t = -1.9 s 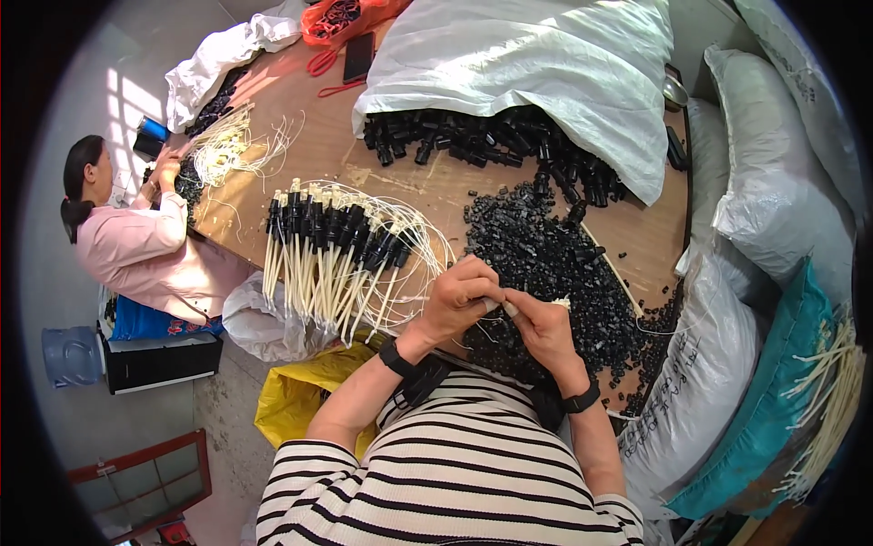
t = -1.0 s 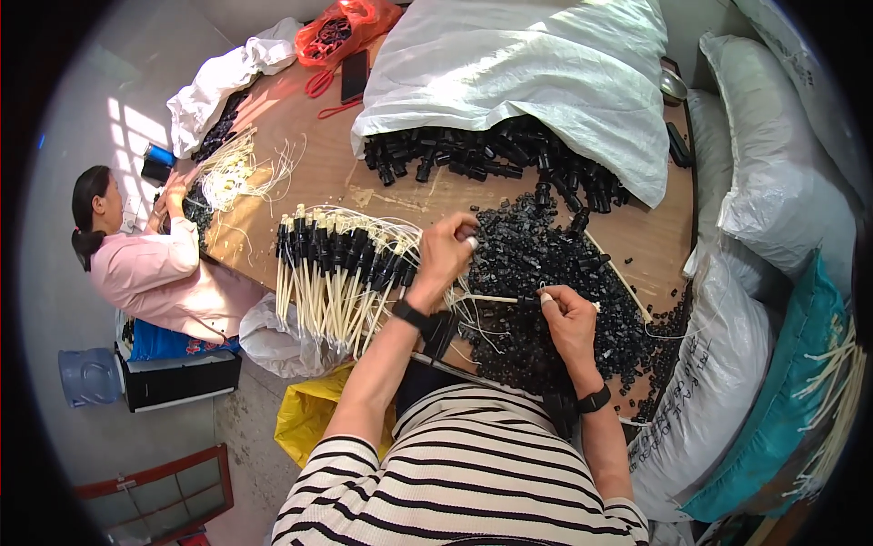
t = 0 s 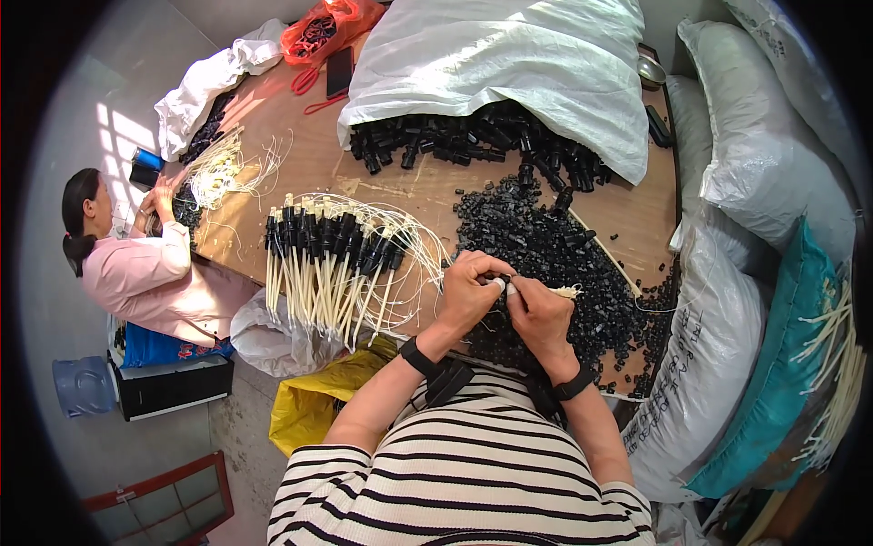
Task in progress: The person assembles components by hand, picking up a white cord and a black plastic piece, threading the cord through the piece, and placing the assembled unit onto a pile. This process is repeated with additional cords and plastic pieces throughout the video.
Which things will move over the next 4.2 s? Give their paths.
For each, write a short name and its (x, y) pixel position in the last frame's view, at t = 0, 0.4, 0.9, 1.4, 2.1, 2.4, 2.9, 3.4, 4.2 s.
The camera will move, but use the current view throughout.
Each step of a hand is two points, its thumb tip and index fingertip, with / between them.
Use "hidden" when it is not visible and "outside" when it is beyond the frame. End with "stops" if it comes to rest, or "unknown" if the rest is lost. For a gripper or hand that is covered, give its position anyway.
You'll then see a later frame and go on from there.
cream corded rod with black sleeve: (516, 287) (507, 283) (503, 310) (506, 296) (488, 273) (495, 282) (503, 288) (503, 294) (521, 278)
left hand: (496, 280)/(509, 269) (489, 272)/(495, 260) (498, 315)/(513, 288) (498, 300)/(510, 276) (482, 287)/(495, 266) (479, 291)/(497, 270) (489, 285)/(496, 277) (449, 213)/(453, 198) (474, 219)/(480, 202)
right hand: (513, 287)/(514, 283) (515, 292)/(513, 281) (562, 274)/(557, 265) (534, 298)/(537, 273) (518, 288)/(518, 282) (514, 288)/(513, 282) (509, 292)/(510, 282) (520, 284)/(517, 282) (539, 271)/(536, 272)

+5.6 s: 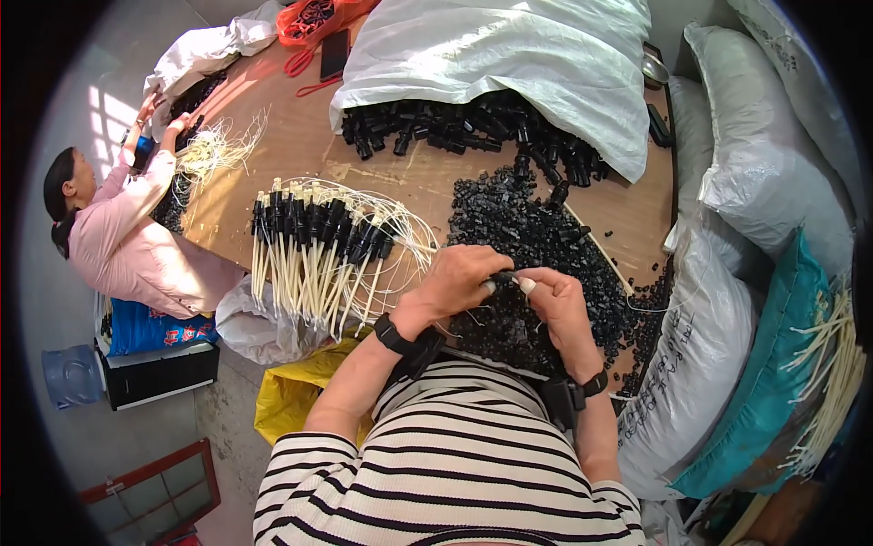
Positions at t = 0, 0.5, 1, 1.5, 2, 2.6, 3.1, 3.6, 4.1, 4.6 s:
cream corded rod with black sleeve: (501, 278) (495, 285) (376, 237) (385, 244) stops
cream rod with white cord: (599, 248) (599, 248) (599, 248) (596, 251) (593, 236) (525, 260) (528, 287) (468, 242) (480, 259) (488, 270)
black plastic sleeve: hidden hidden hidden (572, 227) (483, 222) (468, 240) (500, 285) (462, 250) (478, 261) (487, 271)
left hand: (490, 284)/(509, 263) (486, 286)/(502, 270) (390, 235)/(374, 201) (561, 235)/(573, 207) (476, 234)/(487, 211) (461, 255)/(482, 232) (497, 288)/(517, 268) (477, 260)/(479, 249) (472, 274)/(486, 255) (474, 281)/(495, 262)
right hand: (519, 282)/(511, 275) (505, 285)/(511, 278) (509, 288)/(514, 262) (608, 263)/(610, 259) (613, 251)/(613, 248) (551, 281)/(539, 265) (533, 275)/(529, 265) (497, 290)/(510, 274) (513, 281)/(512, 274) (508, 279)/(506, 273)

